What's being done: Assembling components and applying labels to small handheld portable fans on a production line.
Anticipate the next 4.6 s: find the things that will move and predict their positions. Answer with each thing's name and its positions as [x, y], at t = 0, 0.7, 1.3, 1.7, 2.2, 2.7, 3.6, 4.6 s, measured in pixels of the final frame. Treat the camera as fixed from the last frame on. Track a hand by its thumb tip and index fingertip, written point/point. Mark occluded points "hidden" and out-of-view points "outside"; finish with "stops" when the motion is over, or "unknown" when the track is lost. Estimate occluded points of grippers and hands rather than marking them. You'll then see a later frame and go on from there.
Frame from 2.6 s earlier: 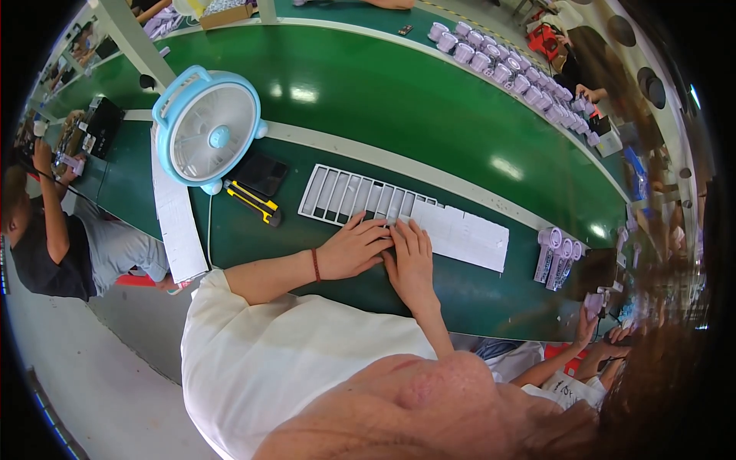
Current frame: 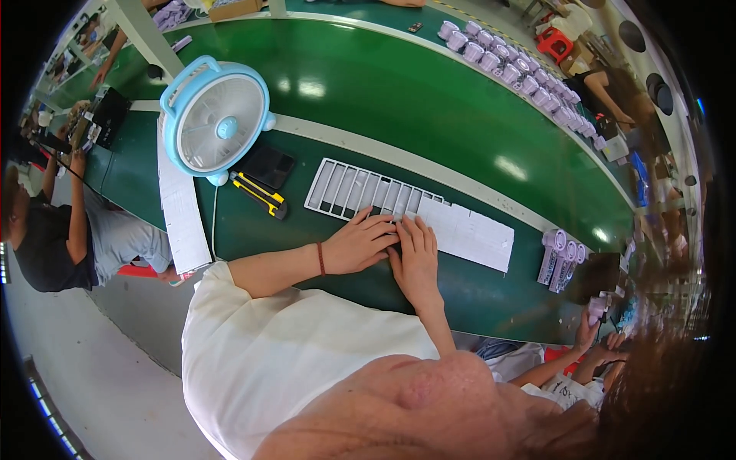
lilac handheld fan with wired battery and circuit board: hidden hidden hidden [273, 14] [273, 14] [324, 67] [397, 262] [402, 254]

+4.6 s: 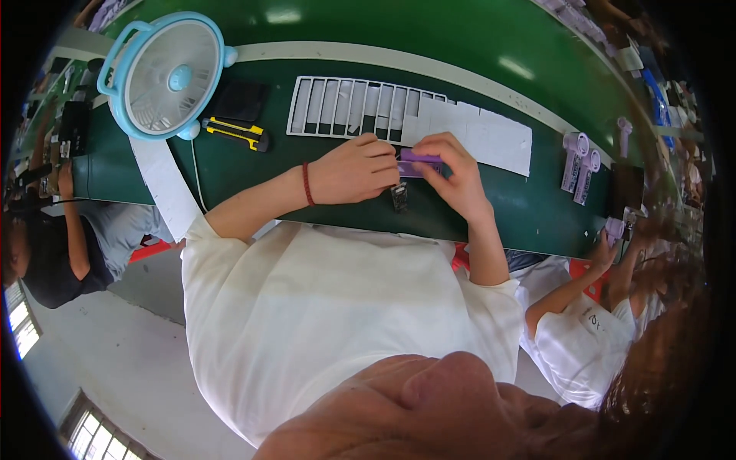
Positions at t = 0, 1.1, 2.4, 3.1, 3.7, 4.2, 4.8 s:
left hand: [382, 187]/[392, 180] [397, 161]/[399, 139] [385, 184]/[404, 173] [386, 184]/[403, 173] [387, 177]/[393, 173] [392, 173]/[396, 161] [386, 178]/[389, 173]
right hand: [420, 166]/[417, 153] [415, 119]/[413, 116] [421, 160]/[424, 155] [434, 165]/[431, 160] [446, 146]/[448, 137] [415, 189]/[420, 165] [426, 186]/[428, 166]

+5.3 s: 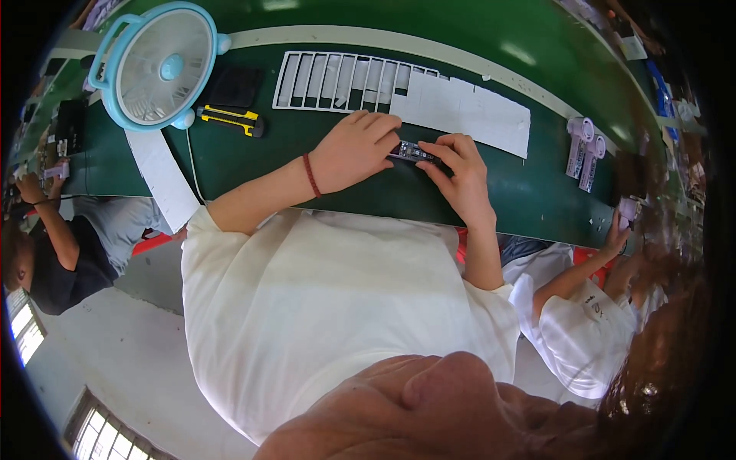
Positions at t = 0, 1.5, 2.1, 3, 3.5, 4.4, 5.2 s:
lilac handheld fan with wired battery and circuit board: [404, 151] [400, 161] [500, 121] [575, 138] [575, 147] stops
lilac handheld fan with wired battery and circuit board: hidden hidden outside outside outside outside [404, 1]
left hand: [387, 160]/[391, 146] [392, 156]/[410, 118] [385, 152]/[400, 116] [397, 169]/[414, 144] [398, 169]/[414, 145] outside outside
right hand: [422, 165]/[422, 144] [390, 184]/[388, 150] [479, 128]/[505, 101] [562, 129]/[592, 121] [425, 140]/[434, 108] [405, 140]/[407, 123] [416, 132]/[444, 105]

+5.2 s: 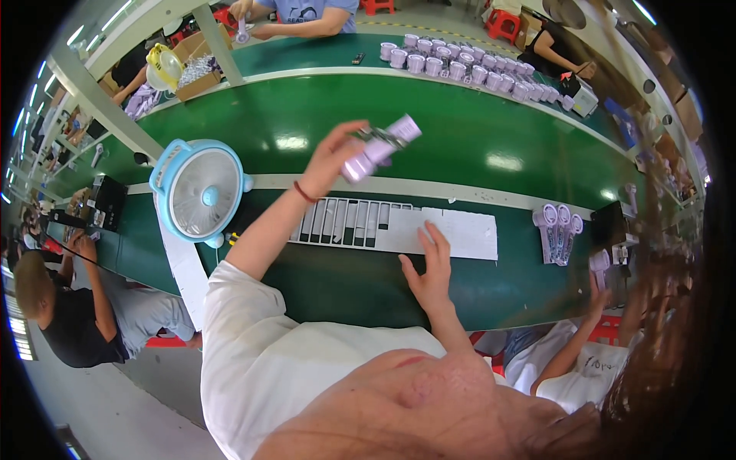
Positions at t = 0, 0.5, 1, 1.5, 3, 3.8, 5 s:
lilac handheld fan with wired battery and circuit board: [378, 149] [384, 307] [382, 281] [386, 279] [384, 276] [385, 276] [378, 274]
left hand: [360, 150]/[363, 124] [366, 310]/[412, 273] [372, 293]/[381, 284] [372, 296]/[380, 287] [374, 297]/[381, 286] [374, 295]/[382, 286] [367, 291]/[382, 268]
right hand: [400, 259]/[417, 233] [423, 281]/[419, 261] [403, 288]/[396, 267] [402, 282]/[400, 270] stops

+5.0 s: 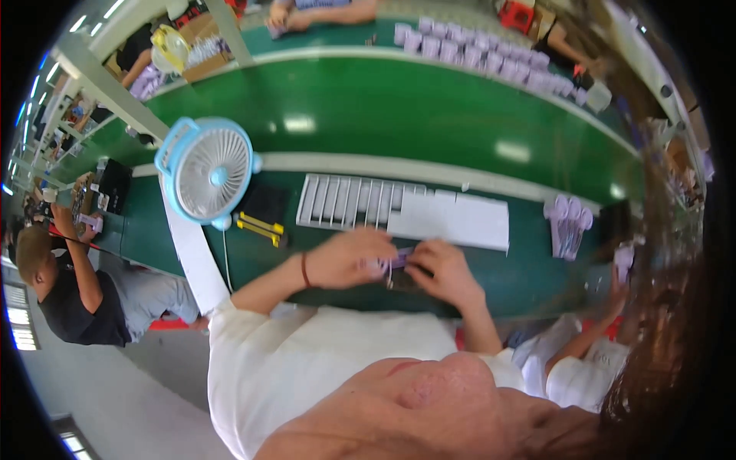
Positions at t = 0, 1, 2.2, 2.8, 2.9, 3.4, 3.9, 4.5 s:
left hand: [377, 277]/[393, 254] [374, 241]/[391, 231] [377, 289]/[397, 272] [374, 285]/[392, 272] [376, 284]/[393, 273] [375, 285]/[391, 275] [369, 277]/[385, 268] [368, 280]/[385, 273]
right hand: [412, 268]/[414, 259] [393, 221]/[393, 216] [420, 258]/[424, 253] [417, 266]/[418, 259] [419, 263]/[419, 258] [420, 262]/[422, 259] [407, 249]/[411, 246] [413, 244]/[417, 236]

